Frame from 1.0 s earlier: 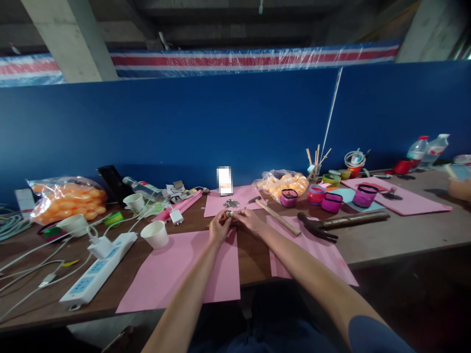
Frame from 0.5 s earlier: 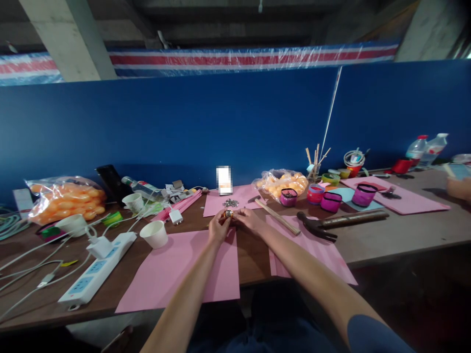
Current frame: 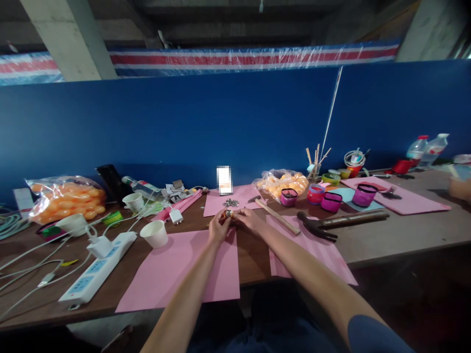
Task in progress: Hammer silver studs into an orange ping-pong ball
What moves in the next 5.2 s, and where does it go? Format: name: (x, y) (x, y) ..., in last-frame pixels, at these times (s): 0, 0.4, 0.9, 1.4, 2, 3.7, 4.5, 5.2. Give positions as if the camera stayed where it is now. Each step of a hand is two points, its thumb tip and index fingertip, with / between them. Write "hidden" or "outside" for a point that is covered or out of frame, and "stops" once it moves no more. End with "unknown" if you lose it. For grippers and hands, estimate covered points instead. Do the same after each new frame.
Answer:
small hammer with light wooden handle: (275, 215) (275, 215) (275, 215) (275, 215) (275, 215) (267, 207) (243, 220) (244, 214)
right hand: (234, 215)/(233, 217) (234, 215)/(234, 217) (234, 215)/(233, 217) (234, 215)/(233, 216) (234, 216)/(235, 214) (273, 211)/(267, 206) (258, 231)/(250, 226) (258, 226)/(251, 226)

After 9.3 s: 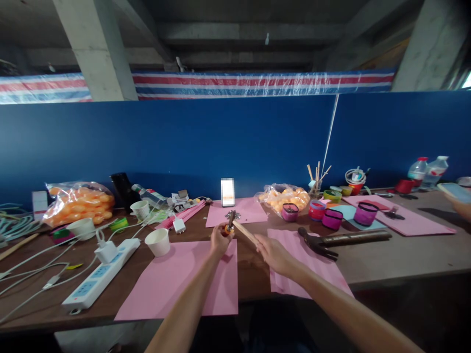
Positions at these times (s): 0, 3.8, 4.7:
small hammer with light wooden handle: (247, 233) (274, 226) (274, 226)
right hand: (260, 242)/(254, 243) (248, 220)/(249, 216) (248, 222)/(249, 217)

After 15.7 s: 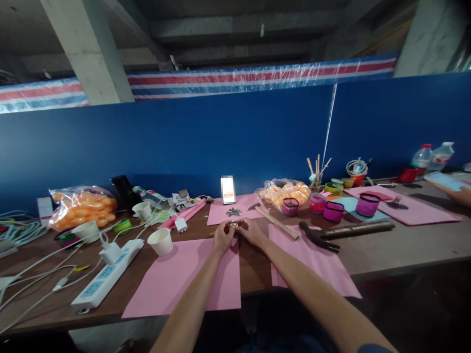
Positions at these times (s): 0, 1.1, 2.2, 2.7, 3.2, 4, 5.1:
small hammer with light wooden handle: (274, 222) (274, 222) (274, 222) (269, 218) (264, 216) (245, 233) (246, 229)
right hand: (238, 228)/(237, 224) (239, 227)/(236, 223) (238, 224)/(235, 219) (263, 217)/(260, 212) (271, 219)/(265, 214) (259, 240)/(253, 242) (259, 240)/(251, 237)

